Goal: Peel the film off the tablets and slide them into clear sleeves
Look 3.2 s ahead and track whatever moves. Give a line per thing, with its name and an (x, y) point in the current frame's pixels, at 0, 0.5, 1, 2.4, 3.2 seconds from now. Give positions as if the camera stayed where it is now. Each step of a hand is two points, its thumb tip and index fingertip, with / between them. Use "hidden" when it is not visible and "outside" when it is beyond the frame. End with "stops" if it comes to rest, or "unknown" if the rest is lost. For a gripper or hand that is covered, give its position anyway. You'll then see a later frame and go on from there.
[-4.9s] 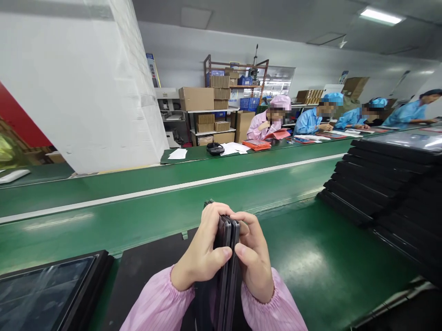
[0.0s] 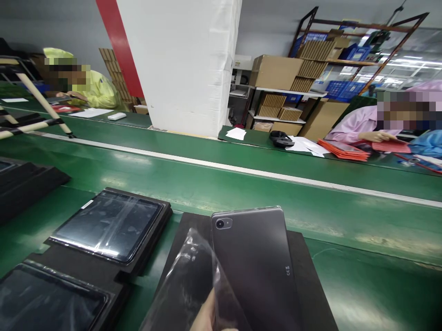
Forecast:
dark gray tablet: hidden (245, 289) (245, 293) (301, 319) (296, 301)
dark gray tablet: hidden hidden hidden (191, 269) (205, 284)
clear plastic film: hidden (221, 290) (247, 295) hidden hidden
clear plastic film: hidden hidden hidden (191, 267) (205, 284)

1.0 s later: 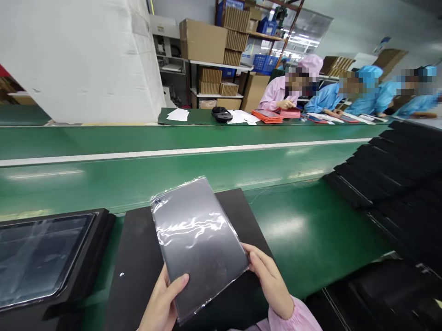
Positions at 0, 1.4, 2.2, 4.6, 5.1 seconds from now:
dark gray tablet: (199, 246) (241, 241) (234, 232) stops
dark gray tablet: hidden (150, 253) (158, 258) (154, 254) (158, 255)
clear plastic film: hidden (150, 251) (158, 258) (124, 262) (158, 255)
left hand: (188, 267)/(182, 249) (132, 275)/(137, 268) (134, 310)/(134, 278) (124, 311)/(126, 278) (128, 312)/(136, 276)
right hand: (247, 250)/(233, 246) (236, 288)/(218, 283) (218, 253)/(214, 246) (188, 251)/(186, 260) (179, 250)/(182, 230)

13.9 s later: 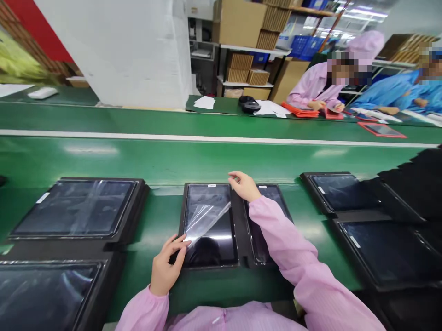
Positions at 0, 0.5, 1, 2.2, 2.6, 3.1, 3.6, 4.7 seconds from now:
clear screen film with white label: (206, 213) (195, 214) (194, 218) (220, 231) (220, 228) (210, 225) (207, 224) (211, 224)
left hand: (182, 248)/(187, 250) (178, 253)/(178, 263) (178, 252)/(176, 264) (190, 259)/(176, 226) (189, 261)/(177, 227) (190, 262)/(190, 231) (190, 255)/(191, 229) (254, 261)/(260, 245)
right hand: (227, 179)/(226, 177) (228, 179)/(223, 183) (229, 177)/(223, 186) (230, 185)/(234, 185) (227, 187)/(232, 189) (219, 188)/(219, 188) (218, 224)/(205, 216) (265, 188)/(263, 186)

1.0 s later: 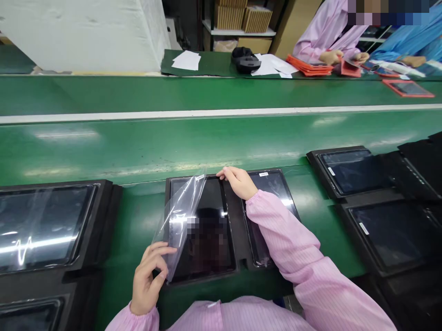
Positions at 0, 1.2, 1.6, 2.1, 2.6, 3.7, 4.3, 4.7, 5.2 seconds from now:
clear screen film with white label: (182, 221) (214, 235) (213, 232) (201, 228) (198, 228) (203, 229) stops
clear screen film with white label: (273, 216) (273, 216) (273, 216) (273, 216) (273, 216) (273, 216) (272, 217) (270, 216) (255, 216)
left hand: (164, 264)/(164, 277) (183, 263)/(160, 234) (181, 266)/(160, 236) (182, 267)/(178, 236) (182, 262)/(179, 234) (254, 262)/(262, 245) (257, 254)/(258, 255) (257, 257)/(254, 263) (248, 258)/(250, 269)
right hand: (222, 166)/(216, 177) (225, 178)/(229, 177) (220, 182)/(227, 184) (211, 182)/(211, 181) (211, 224)/(195, 217) (267, 174)/(266, 172) (285, 174)/(280, 171) (290, 180)/(286, 179) (288, 180)/(283, 182)

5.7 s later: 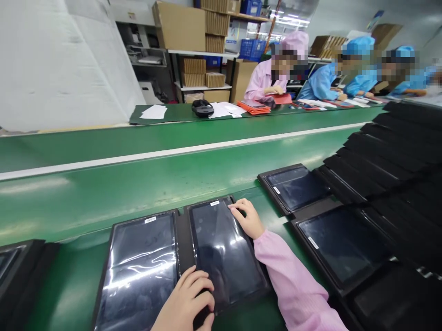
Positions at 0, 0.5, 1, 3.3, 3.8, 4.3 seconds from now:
dark gray tablet: (224, 253) (224, 253) (224, 253) (147, 247) (145, 254) (148, 258)
clear screen film with white label: (223, 253) (229, 254) (249, 261) (151, 244) (148, 251) (150, 255)
left hand: (203, 307)/(211, 311) (210, 298)/(193, 252) (213, 300)/(194, 251) (115, 285)/(117, 266) (101, 278)/(117, 261) (120, 272)/(120, 257)
right hand: (230, 208)/(227, 209) (234, 214)/(233, 217) (255, 215)/(262, 222) (173, 241)/(178, 222) (175, 243)/(182, 228) (163, 253)/(179, 231)

